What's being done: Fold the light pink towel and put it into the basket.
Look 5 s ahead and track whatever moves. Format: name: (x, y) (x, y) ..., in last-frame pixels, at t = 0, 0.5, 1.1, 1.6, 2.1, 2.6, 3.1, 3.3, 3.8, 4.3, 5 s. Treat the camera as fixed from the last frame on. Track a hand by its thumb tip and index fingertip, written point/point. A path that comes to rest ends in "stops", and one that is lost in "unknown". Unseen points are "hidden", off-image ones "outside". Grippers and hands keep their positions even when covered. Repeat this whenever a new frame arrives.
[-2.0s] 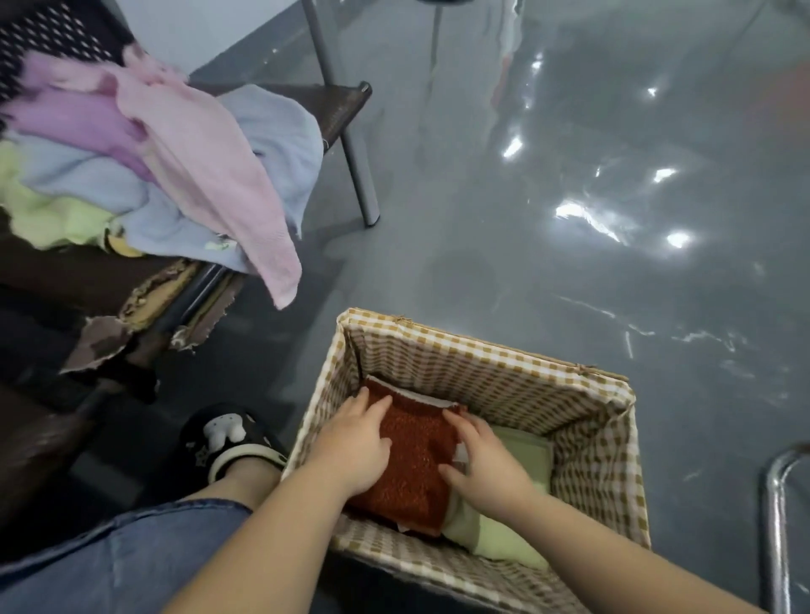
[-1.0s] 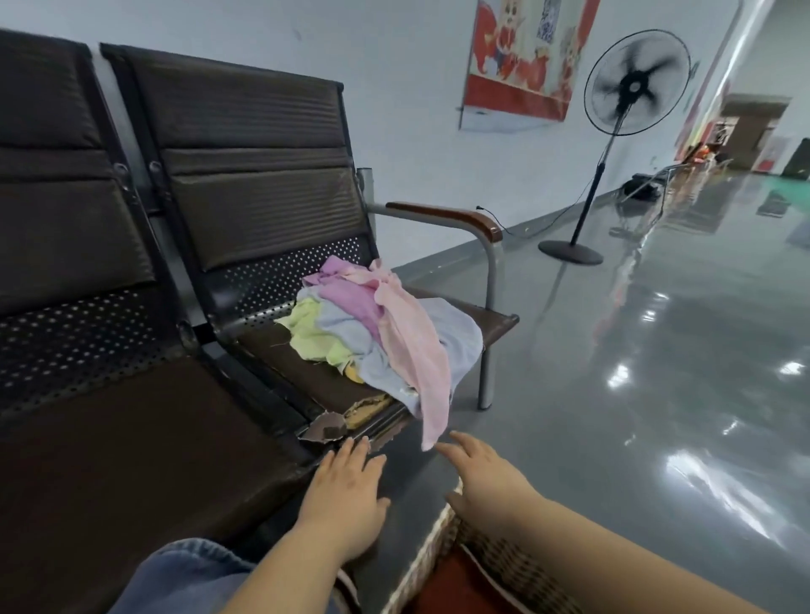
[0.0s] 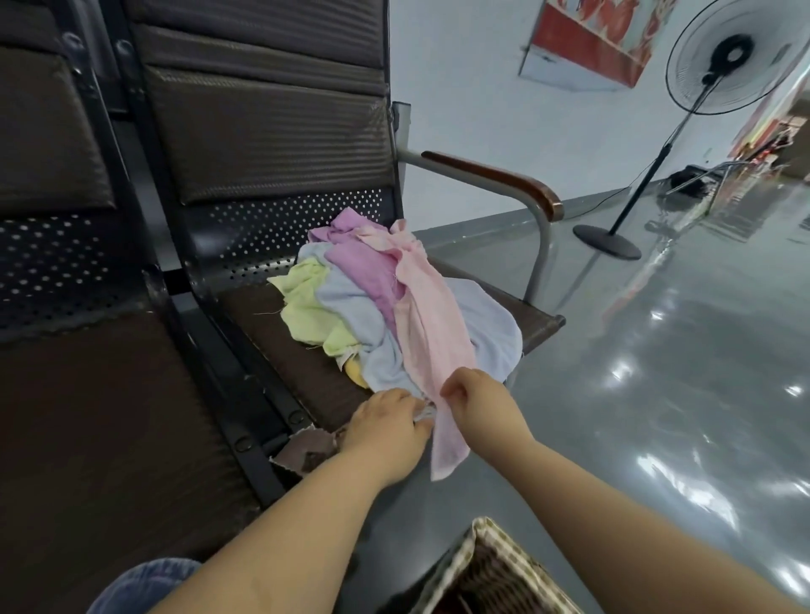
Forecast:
light pink towel: (430, 332) (388, 342) (200, 415) outside outside outside outside outside outside outside outside
left hand: (427, 406)/(425, 397) (368, 428)/(382, 428) outside unknown
right hand: (454, 386)/(442, 390) (359, 446)/(360, 430) (64, 418)/(45, 408) unknown

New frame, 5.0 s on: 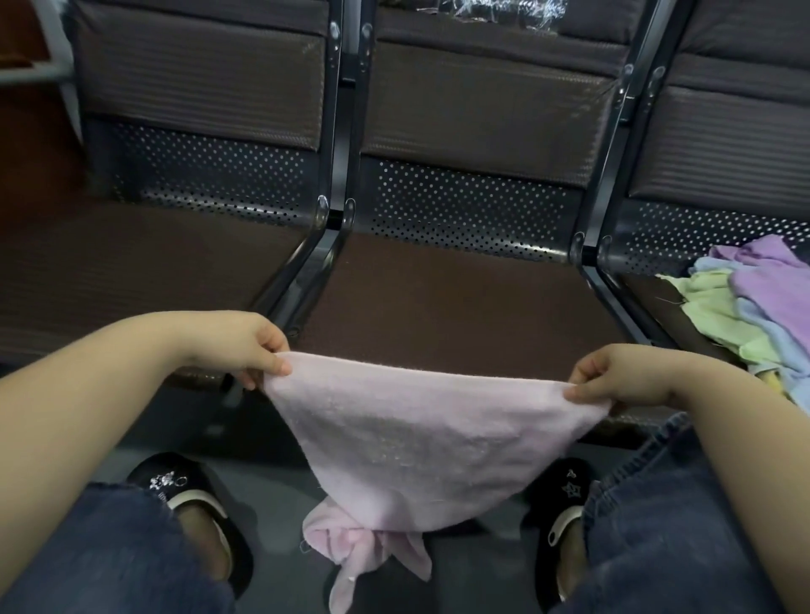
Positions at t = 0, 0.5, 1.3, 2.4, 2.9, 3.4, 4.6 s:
light pink towel: (411, 453) (425, 435) (430, 421) (437, 348) (434, 355) (430, 372) (448, 377)
left hand: (288, 372)/(286, 382) (310, 324)/(295, 347) (396, 356)/(345, 319) (406, 263)/(374, 237) (402, 262)/(392, 245) (396, 345)/(381, 307) (320, 323)/(341, 316)
right hand: (562, 400)/(577, 407) (575, 350)/(583, 365) (480, 361)/(522, 341) (470, 273)/(496, 258) (478, 272)/(492, 259) (452, 350)/(470, 317) (594, 349)/(571, 335)

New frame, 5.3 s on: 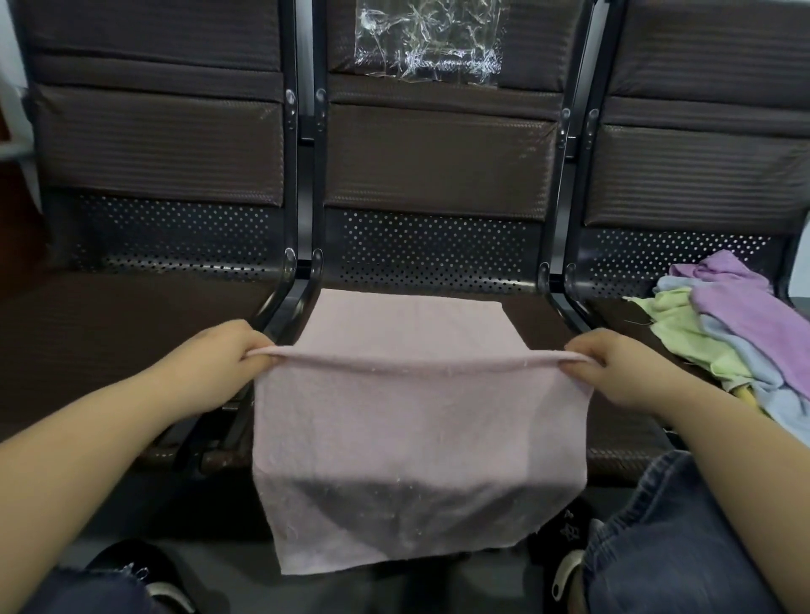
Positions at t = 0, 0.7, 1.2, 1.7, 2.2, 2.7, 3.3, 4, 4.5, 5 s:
light pink towel: (420, 424) (415, 401) (413, 412) (413, 418) (404, 466) (411, 545) (414, 468) (422, 409) (418, 379) (415, 364)
left hand: (279, 353)/(283, 366) (287, 275)/(291, 304) (339, 314)/(338, 331) (319, 295)/(321, 317) (312, 370)/(319, 394) (262, 445)/(252, 459) (286, 382)/(245, 411) (330, 321)/(331, 315) (368, 334)/(340, 275) (348, 406)/(328, 364)
right hand: (558, 360)/(563, 379) (546, 295)/(545, 309) (490, 316)/(490, 332) (496, 314)/(498, 335) (503, 347)/(498, 362) (557, 461)/(569, 485) (555, 376)/(585, 403) (515, 324)/(514, 315) (466, 318)/(495, 274) (458, 401)/(478, 367)

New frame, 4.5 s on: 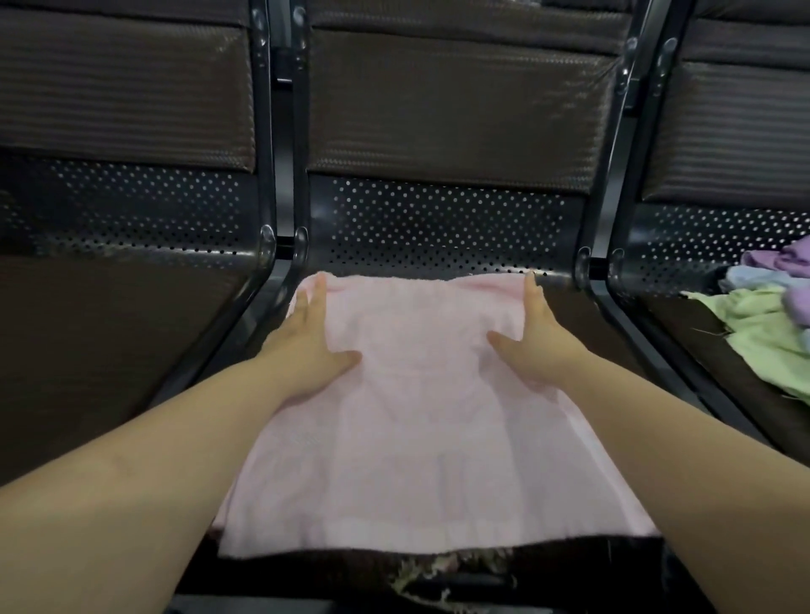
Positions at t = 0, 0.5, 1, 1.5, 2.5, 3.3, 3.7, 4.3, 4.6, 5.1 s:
light pink towel: (424, 411) (421, 403) (418, 425) (425, 423) (422, 408) (421, 560) (417, 388) (418, 381) (419, 395) (403, 577)
left hand: (358, 350)/(321, 270) (324, 471)/(301, 398) (260, 517)/(208, 545) (279, 506)/(221, 543) (255, 460)/(253, 477) outside/(117, 477) (221, 285)/(241, 248) (361, 363)/(381, 339) (347, 365)/(368, 344) (170, 566)/(227, 572)
right hand: (489, 330)/(530, 270) (480, 460)/(505, 400) (611, 503)/(664, 522) (646, 475)/(656, 492) (612, 474)/(626, 476) outside/(675, 449) (632, 292)/(621, 275) (469, 353)/(462, 350) (480, 350)/(472, 348) (572, 522)/(546, 523)

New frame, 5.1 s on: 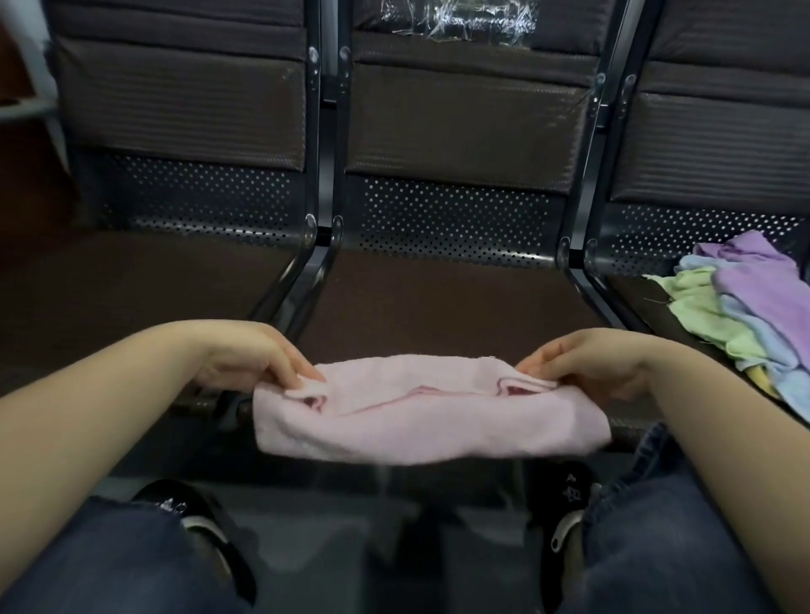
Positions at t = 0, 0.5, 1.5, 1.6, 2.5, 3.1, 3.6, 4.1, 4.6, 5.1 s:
light pink towel: (428, 409) (428, 541) (428, 356) (428, 352) (428, 348) (429, 367) (427, 360) (416, 365) (428, 358) (425, 360)
left hand: (292, 395)/(325, 399) (274, 446)/(294, 466) (316, 261)/(325, 250) (318, 250)/(326, 238) (300, 272)/(319, 266) (297, 384)/(300, 391) (414, 369)/(403, 331) (339, 353)/(332, 313) (290, 398)/(295, 377) (294, 398)/(297, 375)
right hand: (530, 384)/(516, 388) (583, 454)/(568, 468) (548, 274)/(542, 264) (543, 267)/(534, 253) (558, 282)/(539, 277) (571, 384)/(565, 389) (416, 358)/(426, 327) (486, 341)/(514, 319) (315, 383)/(325, 364) (297, 385)/(306, 369)

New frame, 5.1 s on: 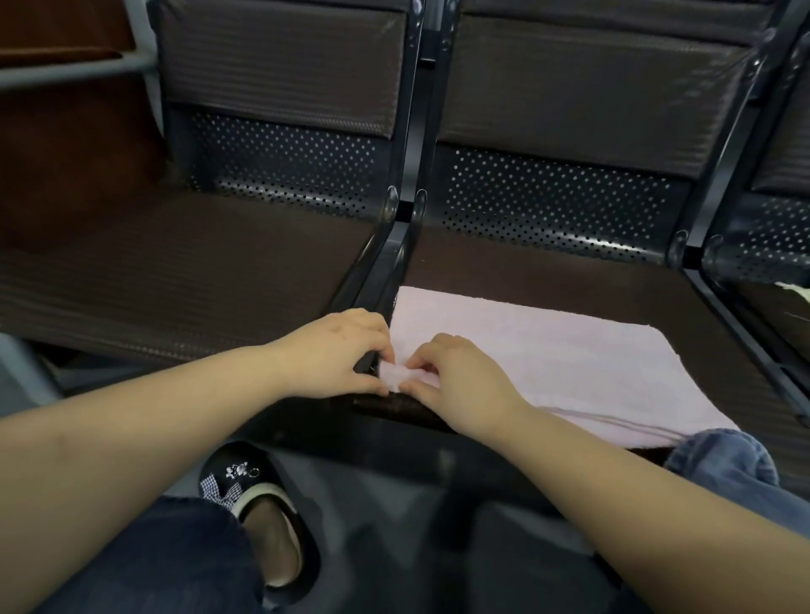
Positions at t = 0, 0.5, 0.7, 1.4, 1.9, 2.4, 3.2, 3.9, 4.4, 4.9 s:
light pink towel: (538, 365) (542, 394) (546, 396) (582, 355) (574, 390) (545, 391) (523, 397) (666, 387) outside outside
left hand: (390, 389)/(392, 363) (459, 429)/(459, 396) (499, 404)/(492, 376) (558, 266)/(551, 262) (575, 305)/(544, 308) (525, 340)/(471, 339) (470, 362)/(461, 363) (591, 368)/(606, 327) outside outside
right hand: (397, 376)/(402, 359) (469, 432)/(475, 425) (486, 430)/(486, 408) (681, 332)/(700, 342) (677, 372)/(685, 378) (628, 371)/(644, 366) (602, 357)/(597, 373) outside/(795, 325) outside unknown

